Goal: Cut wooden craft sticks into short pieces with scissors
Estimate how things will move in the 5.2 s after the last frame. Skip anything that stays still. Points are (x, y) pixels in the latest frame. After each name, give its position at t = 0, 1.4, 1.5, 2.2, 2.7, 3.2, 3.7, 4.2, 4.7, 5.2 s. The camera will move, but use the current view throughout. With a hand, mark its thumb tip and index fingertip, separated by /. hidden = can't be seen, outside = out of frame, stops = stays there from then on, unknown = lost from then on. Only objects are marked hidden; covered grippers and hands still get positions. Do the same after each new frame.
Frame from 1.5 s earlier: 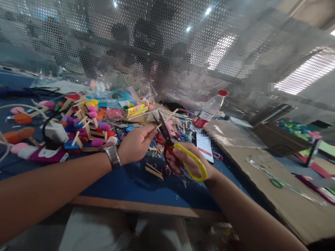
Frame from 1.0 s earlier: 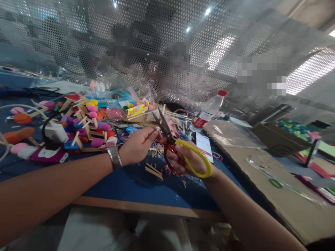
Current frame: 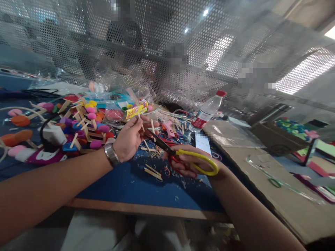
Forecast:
scissors with yellow and red handles: (175, 153) (188, 134) (188, 134) (186, 134) stops
wooden craft sticks: hidden hidden hidden hidden hidden hidden (156, 124) (155, 129) (155, 140) (162, 158)
left hand: (144, 118)/(147, 120) (161, 168)/(164, 169) (159, 166)/(163, 167) (153, 167)/(155, 169) (153, 160)/(154, 160) (152, 157)/(150, 158) (156, 128)/(154, 133) (151, 136)/(148, 137) (146, 140)/(149, 143) (155, 165)/(156, 164)
right hand: (178, 157)/(164, 158) (192, 133)/(174, 129) (192, 133)/(175, 129) (189, 136)/(174, 130) (186, 137)/(175, 131) (186, 137)/(174, 130) (177, 138)/(178, 135) (171, 141)/(175, 136) (171, 141)/(176, 137) (172, 139)/(177, 135)

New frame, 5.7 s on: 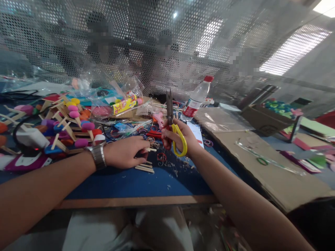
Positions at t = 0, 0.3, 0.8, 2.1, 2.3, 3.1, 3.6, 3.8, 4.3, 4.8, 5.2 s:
scissors with yellow and red handles: (172, 126) (172, 126) (171, 127) (171, 128) (171, 127) (165, 134) (169, 130) (171, 128) (170, 128) (167, 132) (165, 133)
wooden craft sticks: (150, 149) (147, 138) (146, 141) (147, 133) (151, 140) (147, 147) (145, 145) (142, 150) (142, 150) (151, 141) (150, 145)
left hand: (147, 159)/(144, 157) (143, 147)/(141, 147) (143, 146)/(142, 146) (147, 138)/(141, 147) (151, 143)/(143, 151) (148, 134)/(144, 145) (150, 155)/(144, 158) (146, 161)/(143, 162) (147, 159)/(140, 160) (148, 145)/(147, 151) (150, 148)/(149, 154)
right hand: (160, 131)/(165, 127) (160, 131)/(165, 126) (160, 131)/(165, 127) (159, 134)/(164, 128) (158, 140)/(163, 129) (155, 150)/(158, 136) (158, 144)/(162, 132) (159, 140)/(164, 129) (158, 141)/(163, 130) (155, 147)/(160, 133) (154, 149)/(157, 135)

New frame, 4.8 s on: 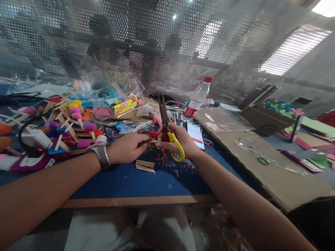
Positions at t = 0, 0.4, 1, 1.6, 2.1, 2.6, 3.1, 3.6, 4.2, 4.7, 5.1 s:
scissors with yellow and red handles: (167, 132) (166, 134) (175, 125) (174, 125) (171, 128) (173, 126) (171, 127) (174, 125) (175, 124) stops
wooden craft sticks: (152, 141) (151, 145) (155, 138) (155, 142) (153, 146) (155, 140) (154, 140) (153, 133) stops
left hand: (149, 145)/(148, 151) (151, 148)/(150, 154) (150, 156)/(147, 153) (146, 157)/(144, 156) (153, 141)/(150, 144) (156, 147)/(153, 143) (156, 145)/(154, 141) (152, 134)/(148, 132) (153, 135)/(148, 135) (151, 132)/(150, 132) (151, 131)/(151, 132)
right hand: (156, 147)/(161, 134) (155, 149)/(158, 136) (162, 134)/(166, 125) (162, 135)/(166, 126) (160, 141)/(164, 129) (159, 139)/(164, 127) (157, 141)/(163, 128) (159, 136)/(165, 126) (159, 135)/(166, 125) stops

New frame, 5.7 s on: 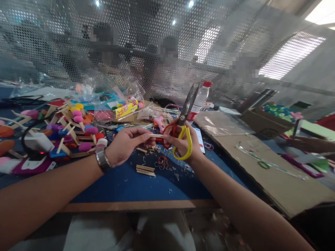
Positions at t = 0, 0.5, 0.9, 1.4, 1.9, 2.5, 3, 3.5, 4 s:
scissors with yellow and red handles: (182, 125) (181, 126) (182, 126) (177, 126) (177, 127) (176, 127) (173, 129) (167, 134) (174, 129)
wooden craft sticks: (157, 136) (157, 137) (157, 138) (156, 140) (155, 140) (155, 141) (154, 145) (154, 149) (156, 144)
left hand: (154, 135)/(153, 136) (155, 136)/(154, 136) (155, 137)/(153, 137) (155, 143)/(153, 138) (155, 145)/(154, 139) (154, 145)/(153, 139) (156, 148)/(151, 146) (153, 152)/(151, 155) (156, 146)/(153, 150)
right hand: (162, 136)/(171, 125) (163, 139)/(172, 127) (163, 139)/(171, 127) (162, 141)/(168, 128) (161, 141)/(167, 128) (160, 142)/(166, 129) (159, 147)/(164, 132) (155, 153)/(159, 137) (158, 142)/(165, 129)

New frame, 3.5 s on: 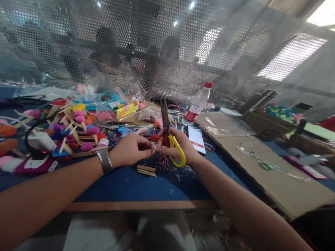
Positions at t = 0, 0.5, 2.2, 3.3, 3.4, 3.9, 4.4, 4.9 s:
scissors with yellow and red handles: (168, 135) (175, 129) (161, 148) (173, 138) (173, 138) (171, 133) (160, 147) (159, 147)
wooden craft sticks: (155, 149) (157, 144) (155, 154) (157, 156) (157, 156) (159, 145) (154, 153) (153, 151)
left hand: (154, 153)/(152, 155) (157, 147)/(154, 151) (155, 160)/(152, 161) (163, 150)/(151, 164) (163, 151)/(152, 165) (161, 148)/(154, 154) unknown
right hand: (156, 153)/(160, 137) (159, 142)/(166, 130) (153, 154)/(152, 142) (161, 159)/(161, 140) (162, 159)/(161, 140) (158, 150)/(160, 133) (154, 152)/(151, 140) (150, 155)/(149, 141)

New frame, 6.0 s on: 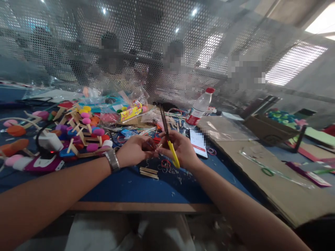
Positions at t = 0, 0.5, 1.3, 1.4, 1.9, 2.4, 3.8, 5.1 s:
scissors with yellow and red handles: (168, 138) (170, 138) (172, 145) (172, 146) (175, 151) (175, 152) stops
wooden craft sticks: (158, 149) (158, 147) (153, 138) (153, 141) (155, 146) (157, 147) stops
left hand: (158, 156)/(156, 152) (155, 155)/(157, 154) (156, 146)/(155, 147) (157, 148)/(155, 148) (159, 153)/(156, 154) (159, 157)/(157, 156) (163, 156)/(155, 155) (162, 156)/(158, 159)
right hand: (155, 152)/(160, 137) (155, 150)/(161, 136) (164, 153)/(162, 142) (165, 155)/(161, 146) (171, 158)/(163, 154) (170, 159)/(163, 157) (174, 161)/(172, 158) (175, 161)/(170, 157)

